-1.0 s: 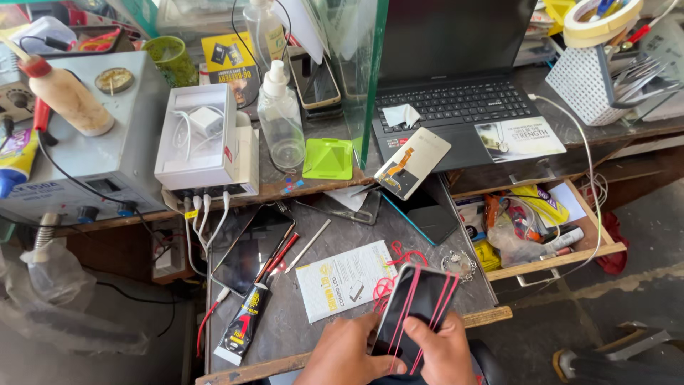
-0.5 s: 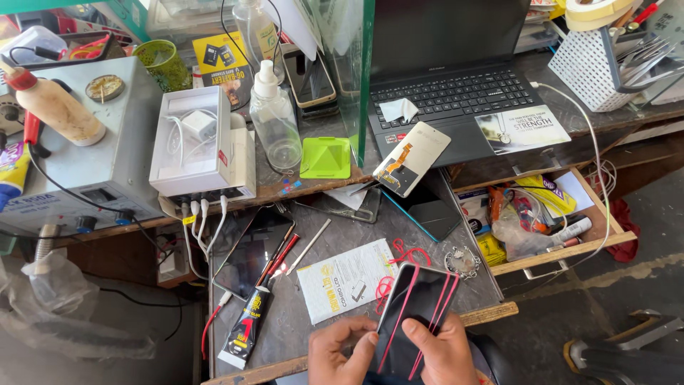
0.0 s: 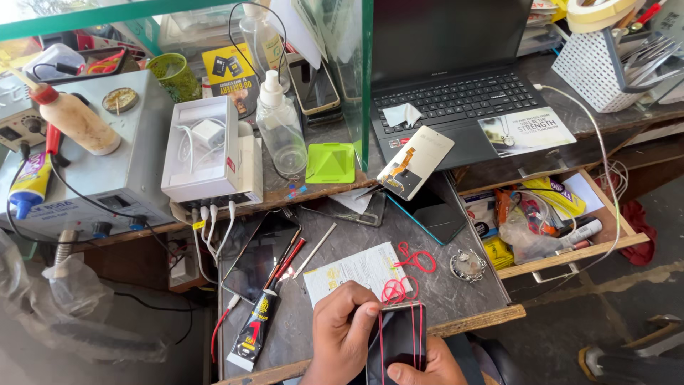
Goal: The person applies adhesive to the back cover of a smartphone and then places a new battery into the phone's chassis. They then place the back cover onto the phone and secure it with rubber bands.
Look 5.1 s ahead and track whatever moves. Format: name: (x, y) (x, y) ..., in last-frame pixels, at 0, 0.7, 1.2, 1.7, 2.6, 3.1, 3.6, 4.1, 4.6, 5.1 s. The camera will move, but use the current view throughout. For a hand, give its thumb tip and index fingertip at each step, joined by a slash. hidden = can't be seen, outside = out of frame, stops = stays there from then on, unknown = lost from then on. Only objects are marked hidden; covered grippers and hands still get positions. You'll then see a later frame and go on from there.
black smartphone wrapped in red rubber bands: (397, 344) (395, 346) (416, 320) (433, 302) (427, 305) (424, 306) (422, 305) (420, 309) (382, 344) (395, 339)
left hand: (376, 300)/(374, 309) (376, 303)/(371, 312) (387, 355)/(366, 291) (394, 367)/(385, 340) (389, 366)/(380, 345) (385, 362)/(378, 345) (389, 367)/(375, 347) (385, 369)/(372, 352) (355, 320)/(360, 301) (363, 345)/(359, 308)
right hand: (398, 367)/(385, 346) (397, 371)/(387, 354) (415, 317)/(405, 304) (433, 297)/(422, 283) (428, 297)/(414, 286) (425, 298)/(412, 287) (424, 299)/(409, 289) (418, 305)/(406, 294) (384, 368)/(376, 356) (398, 351)/(388, 331)

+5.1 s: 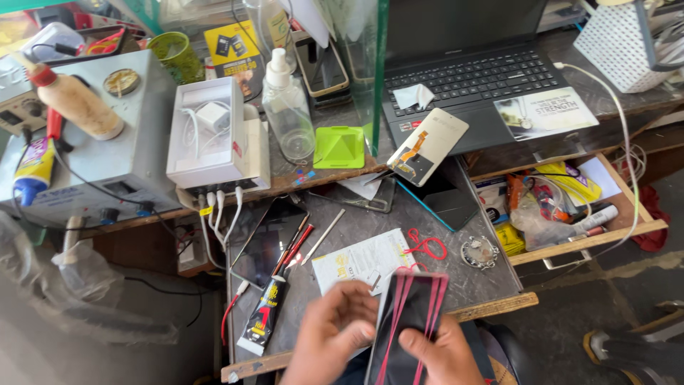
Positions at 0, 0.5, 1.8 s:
black smartphone wrapped in red rubber bands: (406, 327) (406, 345) (492, 329)
left hand: (375, 334)/(370, 296) (386, 328)/(378, 279) (381, 322)/(396, 324)
right hand: (408, 339)/(398, 319) (510, 344)/(417, 347) (493, 346)/(471, 336)

